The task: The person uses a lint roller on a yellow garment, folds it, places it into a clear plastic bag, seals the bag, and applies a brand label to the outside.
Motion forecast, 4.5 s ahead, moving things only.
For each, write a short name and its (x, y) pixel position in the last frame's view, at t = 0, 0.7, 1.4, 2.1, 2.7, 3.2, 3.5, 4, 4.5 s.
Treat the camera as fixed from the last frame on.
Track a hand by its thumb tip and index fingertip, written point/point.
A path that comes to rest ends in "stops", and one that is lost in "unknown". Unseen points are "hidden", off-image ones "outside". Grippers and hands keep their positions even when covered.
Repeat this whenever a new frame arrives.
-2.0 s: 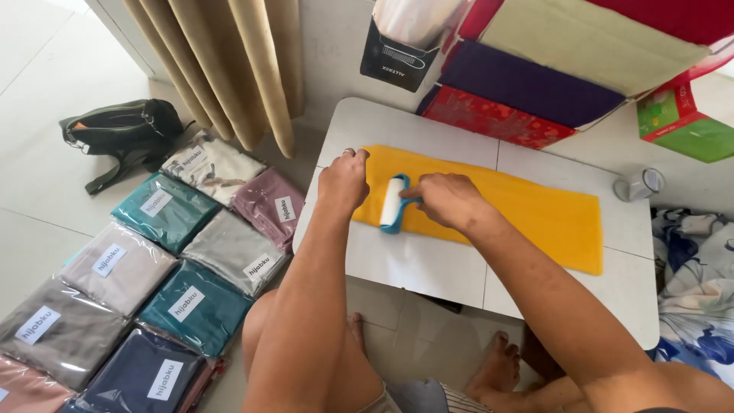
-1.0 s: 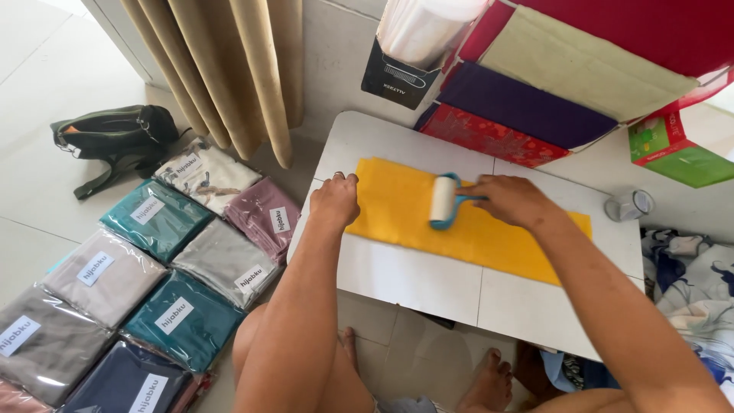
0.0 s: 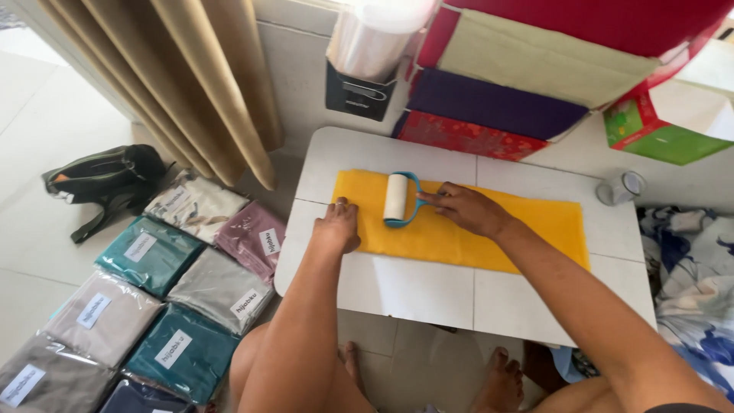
yellow garment: (461, 227) (455, 230) (470, 232) (478, 230) (465, 234) (499, 199) (480, 212) (463, 242) (461, 246)
blue lint roller: (407, 200) (584, 227) outside (701, 137) stops
left hand: (350, 238)/(354, 211) (357, 240)/(346, 214) (396, 218)/(395, 192) (380, 191)/(398, 174) (373, 196)/(378, 187) (380, 162)/(386, 152) (361, 218)/(369, 207) (352, 239)/(370, 219) (345, 263)/(356, 214)
right hand: (439, 210)/(419, 194) (622, 224)/(596, 222) outside (551, 213)/(542, 186) (558, 224)/(554, 214) (620, 214)/(626, 200) (586, 263)/(586, 253) (566, 261)/(567, 251) (570, 301)/(549, 250)

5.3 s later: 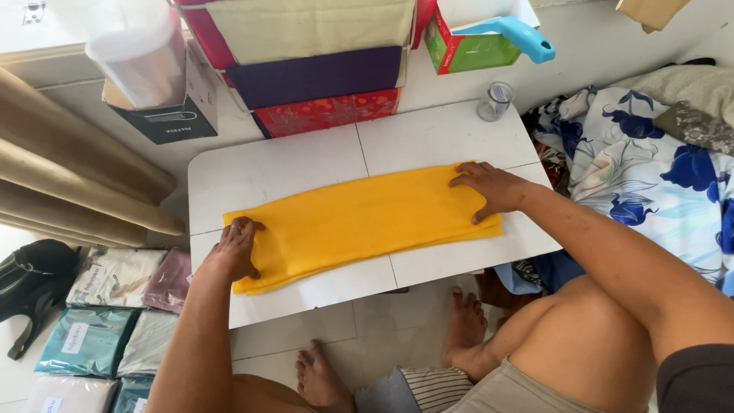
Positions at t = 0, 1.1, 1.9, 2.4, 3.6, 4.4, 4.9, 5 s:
blue lint roller: (507, 30) (367, 176) (399, 194) (451, 179) (455, 171) (465, 206) (446, 202) (409, 199)
left hand: (256, 278)/(258, 230) (291, 254)/(283, 223) (286, 270)/(280, 228) (283, 269)/(279, 226) (282, 270)/(281, 227) (281, 269)/(280, 225) (273, 260)/(271, 225) (274, 263)/(270, 227)
right hand: (474, 224)/(453, 185) (405, 168)/(389, 151) (423, 189)/(409, 183) (478, 174)/(458, 167) (477, 170)/(478, 169) (487, 195)/(498, 198) (467, 194)/(465, 183) (435, 197)/(427, 186)

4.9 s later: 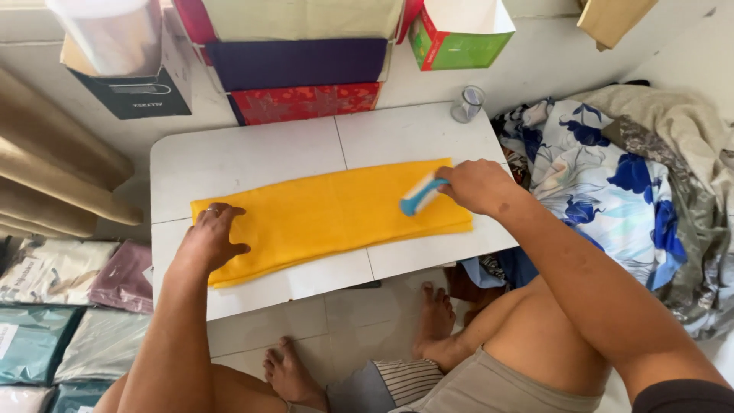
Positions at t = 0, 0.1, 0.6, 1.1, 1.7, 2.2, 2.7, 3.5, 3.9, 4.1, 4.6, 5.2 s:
yellow garment: (333, 215) (336, 214) (334, 213) (341, 209) (342, 206) (336, 206) (331, 202) (323, 214) (317, 221) (326, 213) (337, 212) (342, 212)
blue lint roller: (423, 194) (389, 188) (401, 208) (418, 196) (252, 236) (249, 236) (206, 247) (242, 197) (227, 204) (199, 202) (301, 189) (450, 174)
left hand: (241, 251)/(241, 214) (243, 254)/(240, 216) (240, 267)/(236, 223) (230, 256)/(231, 218) (206, 229)/(202, 203) (203, 224)/(198, 198) (196, 224)/(193, 197) (178, 230)/(180, 203) (177, 233)/(177, 206) (185, 229)/(182, 199) (217, 246)/(220, 219) (219, 249)/(224, 222)
right hand: (443, 186)/(441, 177) (415, 186)/(406, 176) (429, 207)/(411, 199) (445, 198)/(429, 187) (266, 235)/(255, 229) (254, 235)/(248, 232) (224, 245)/(214, 240) (255, 198)/(242, 190) (231, 200)/(221, 196) (209, 208)/(198, 199) (322, 190)/(305, 179) (473, 167)/(456, 161)

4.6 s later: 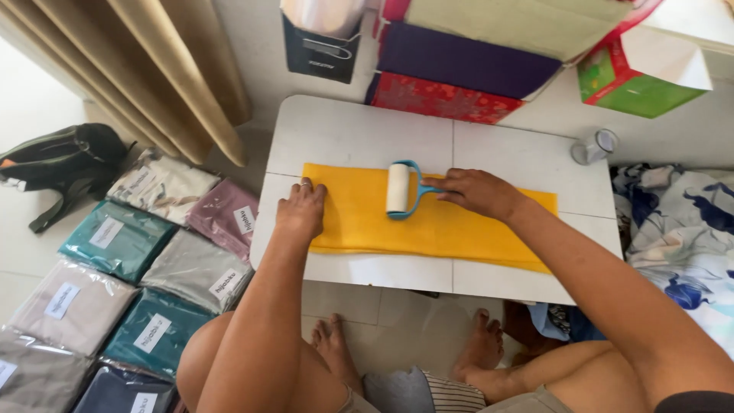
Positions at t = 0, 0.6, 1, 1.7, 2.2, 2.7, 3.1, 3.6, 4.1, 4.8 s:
yellow garment: (430, 220) (431, 221) (434, 216) (438, 214) (439, 210) (439, 215) (436, 219) (445, 217) (485, 227) (443, 226)
blue lint roller: (408, 189) (552, 217) (603, 158) (675, 84) stops
left hand: (312, 217)/(320, 193) (312, 220)/(322, 196) (329, 215)/(331, 185) (381, 248)/(378, 210) (391, 213)/(367, 190) (386, 212)/(356, 185) (385, 223)/(359, 190) (489, 208)/(468, 176) (516, 208)/(497, 189) (398, 201)/(384, 193)
right hand: (438, 198)/(422, 182) (590, 219)/(571, 207) (671, 196)/(662, 153) (721, 91)/outside (663, 163)/outside (680, 164)/(729, 150) (539, 234)/(553, 231) (560, 224)/(566, 231) (591, 188)/(598, 181) (474, 232)/(481, 219)

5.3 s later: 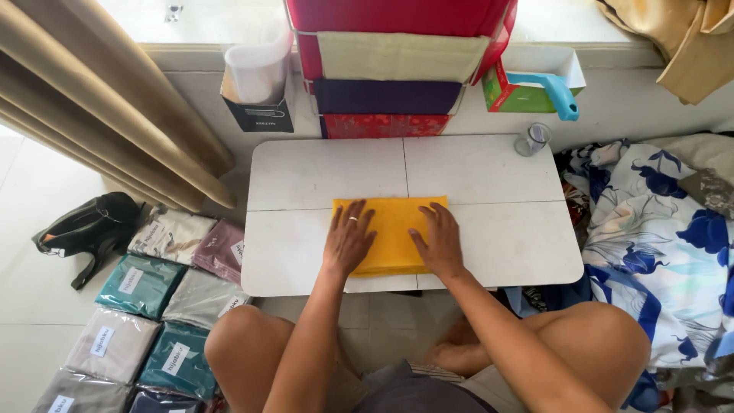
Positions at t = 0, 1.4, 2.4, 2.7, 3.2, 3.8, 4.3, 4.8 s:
yellow garment: (390, 235) (406, 230) (402, 231) (400, 230) (399, 227) (397, 227) stops
blue lint roller: (547, 85) (493, 138) (435, 177) (444, 220) (450, 220) (444, 241) (444, 240) (401, 256)
left hand: (375, 233)/(372, 211) (376, 254)/(368, 224) (384, 263)/(367, 225) (384, 265)/(368, 226) (386, 272)/(367, 224) unknown
right hand: (410, 230)/(419, 207) (510, 172)/(516, 141) (450, 190)/(446, 180) (462, 219)/(461, 217) (466, 237)/(461, 222) (476, 237)/(452, 233) (476, 237)/(451, 230) (434, 249)/(408, 244)

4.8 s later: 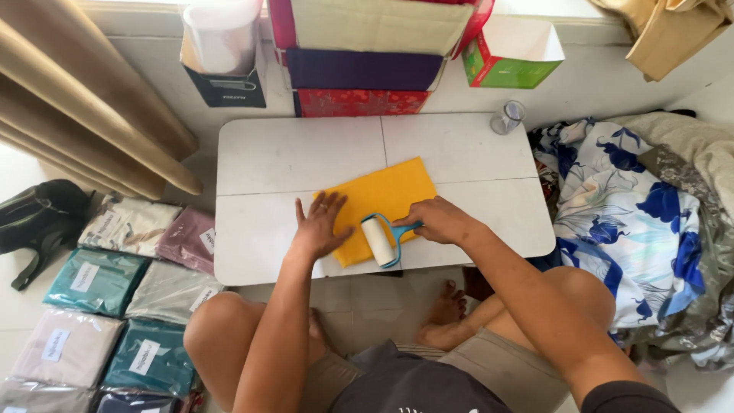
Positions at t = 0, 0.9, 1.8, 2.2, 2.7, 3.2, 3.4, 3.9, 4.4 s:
blue lint roller: (387, 239) (354, 243) (345, 202) (355, 190) (410, 166) (435, 157) (439, 165) (413, 158) (408, 216)
left hand: (350, 231)/(344, 199) (319, 210)/(323, 192) (298, 198)/(294, 179) (297, 191)/(301, 180) (332, 232)/(330, 202) (333, 232)/(332, 204) (338, 231)/(334, 206) (336, 242)/(334, 203) (348, 250)/(343, 212)
right hand: (420, 231)/(394, 226) (385, 238)/(362, 233) (374, 200)/(356, 193) (383, 184)/(362, 180) (437, 160)/(414, 154) (462, 148)/(438, 144) (461, 175)/(449, 159) (427, 174)/(426, 159) (430, 229)/(418, 212)

